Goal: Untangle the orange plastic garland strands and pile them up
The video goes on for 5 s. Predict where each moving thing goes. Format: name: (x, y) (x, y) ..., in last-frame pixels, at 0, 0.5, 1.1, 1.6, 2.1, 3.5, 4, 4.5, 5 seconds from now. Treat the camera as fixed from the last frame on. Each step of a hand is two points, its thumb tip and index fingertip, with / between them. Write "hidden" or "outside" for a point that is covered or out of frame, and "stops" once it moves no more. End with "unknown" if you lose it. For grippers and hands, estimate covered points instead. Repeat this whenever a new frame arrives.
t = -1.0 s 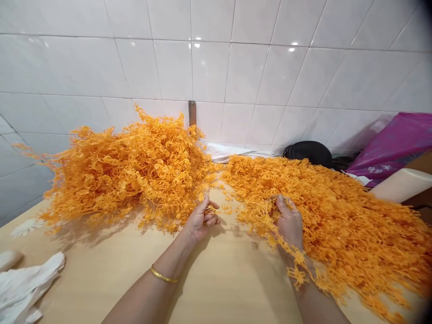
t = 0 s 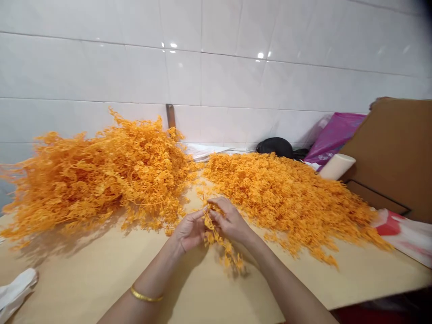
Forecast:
orange plastic garland strand: (219, 238) (208, 229) (205, 222) (196, 231) (201, 224) (208, 240) (199, 243) (198, 255) (196, 253)
low pile of orange garland strands: (283, 193) (272, 190) (262, 178) (268, 184) (280, 187) (273, 188) stops
left hand: (209, 212)/(211, 211) (200, 214)/(199, 209) (199, 214)/(196, 209) (185, 201)/(189, 207) (192, 205)/(193, 201) (207, 218)/(212, 213) (204, 207)/(204, 209) (207, 217)/(210, 214) (208, 207)/(205, 213)
right hand: (212, 212)/(206, 203) (287, 226)/(318, 214) (258, 188)/(276, 179) (274, 213)/(279, 196) (246, 217)/(246, 215) (219, 206)/(215, 209) (211, 217)/(203, 217) (223, 196)/(218, 196) (216, 205)/(217, 199)

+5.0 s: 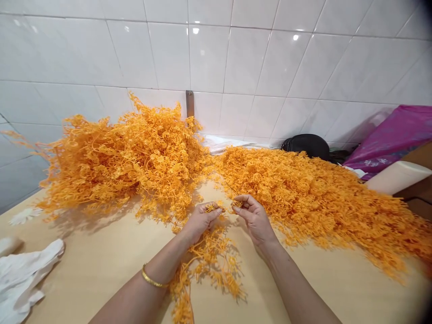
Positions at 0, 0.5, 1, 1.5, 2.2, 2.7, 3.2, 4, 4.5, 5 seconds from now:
orange plastic garland strand: (208, 257) (208, 260) (205, 258) (206, 258) (210, 264) (208, 259) (207, 261) (207, 269) (208, 253) (209, 253)
left hand: (224, 208)/(221, 213) (227, 213)/(224, 221) (217, 205)/(219, 211) (222, 210)/(221, 216) (230, 215)/(228, 222) (216, 201)/(218, 206) (220, 207)/(219, 209) (229, 224)/(226, 231) (212, 199)/(216, 200) (210, 197)/(214, 194)
right hand: (234, 207)/(236, 200) (243, 201)/(242, 201) (242, 199)/(241, 204) (243, 198)/(245, 204) (236, 200)/(238, 207) (240, 200)/(237, 199) unknown

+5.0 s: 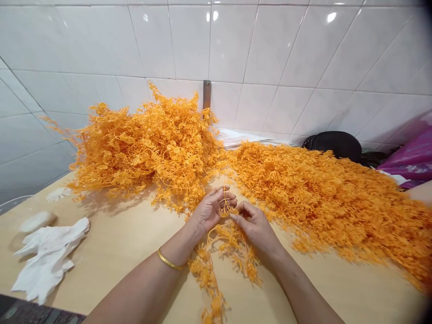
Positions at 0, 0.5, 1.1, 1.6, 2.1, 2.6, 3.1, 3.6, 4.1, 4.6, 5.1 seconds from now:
orange plastic garland strand: (221, 248) (225, 245) (230, 242) (222, 246) (222, 246) (231, 243) (229, 244) (227, 246) (236, 245) (235, 252) (237, 251)
left hand: (225, 192)/(228, 189) (235, 199)/(238, 207) (228, 194)/(233, 201) (235, 197)/(235, 202) (228, 192)/(230, 202) (226, 193)/(228, 201) (242, 210)/(239, 210) (244, 211)/(244, 209) (240, 208)/(239, 207) (248, 209)/(244, 213) (234, 202)/(232, 205)
right hand: (233, 215)/(233, 217) (245, 205)/(243, 212) (279, 192)/(281, 188) (233, 212)/(234, 210) (243, 215)/(242, 224) (262, 199)/(254, 202) (255, 211)/(253, 209) (247, 213)/(242, 198) (250, 204)/(247, 197) (274, 194)/(271, 201) (314, 189)/(315, 187)

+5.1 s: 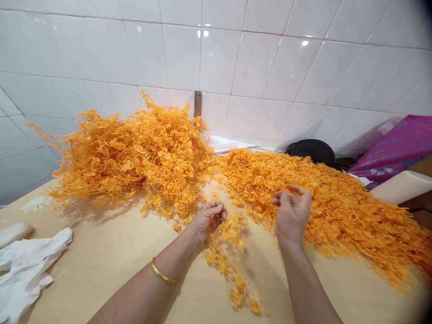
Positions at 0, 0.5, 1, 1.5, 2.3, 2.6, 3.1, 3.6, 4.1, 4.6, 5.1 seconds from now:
orange plastic garland strand: (226, 252) (220, 246) (221, 251) (225, 257) (222, 250) (223, 255) (216, 258) (219, 251) (219, 253) (215, 253) (216, 250)
left hand: (223, 205)/(222, 208) (221, 204)/(220, 205) (233, 216)/(231, 217) (230, 212)/(228, 216) (222, 204)/(221, 207) (222, 199)/(225, 212) (223, 206)/(222, 206) (219, 203)/(222, 202) (233, 215)/(226, 215) (236, 214)/(226, 218) (230, 216)/(224, 214)
right hand: (292, 190)/(293, 189) (237, 206)/(234, 201) (234, 207)/(231, 211) (285, 192)/(279, 200) (235, 207)/(235, 212) (239, 204)/(239, 211) (218, 227)/(214, 230) (235, 206)/(232, 213) (237, 203)/(235, 210) (239, 201)/(238, 211) (249, 199)/(244, 193)

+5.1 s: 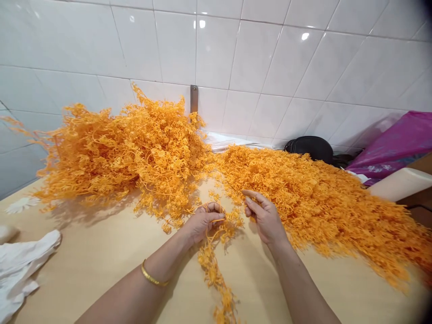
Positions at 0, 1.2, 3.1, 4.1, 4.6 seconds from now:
orange plastic garland strand: (213, 252) (214, 257) (220, 258) (218, 255) (223, 248)
left hand: (227, 216)/(221, 214) (229, 218)/(220, 220) (228, 217)/(221, 214) (219, 203)/(214, 209) (223, 207)/(216, 209)
right hand: (246, 198)/(242, 192) (265, 191)/(266, 205) unknown

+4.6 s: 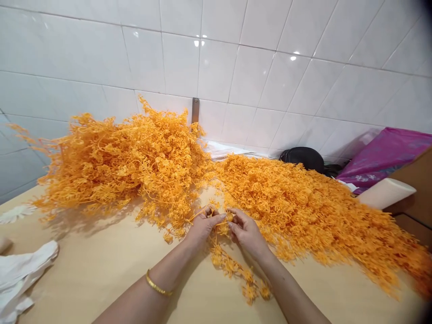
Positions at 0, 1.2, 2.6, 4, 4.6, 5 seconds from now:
orange plastic garland strand: (226, 257) (207, 255) (206, 260) (208, 266) (213, 265) (216, 269)
left hand: (226, 216)/(219, 217) (227, 218)/(223, 221) (230, 223)/(223, 227) (225, 216)/(225, 218) (221, 211)/(218, 210) (225, 214)/(225, 217)
right hand: (229, 223)/(224, 212) (234, 211)/(237, 220) (234, 220)/(229, 209) (248, 203)/(246, 205) (225, 215)/(224, 221) (237, 207)/(240, 216)

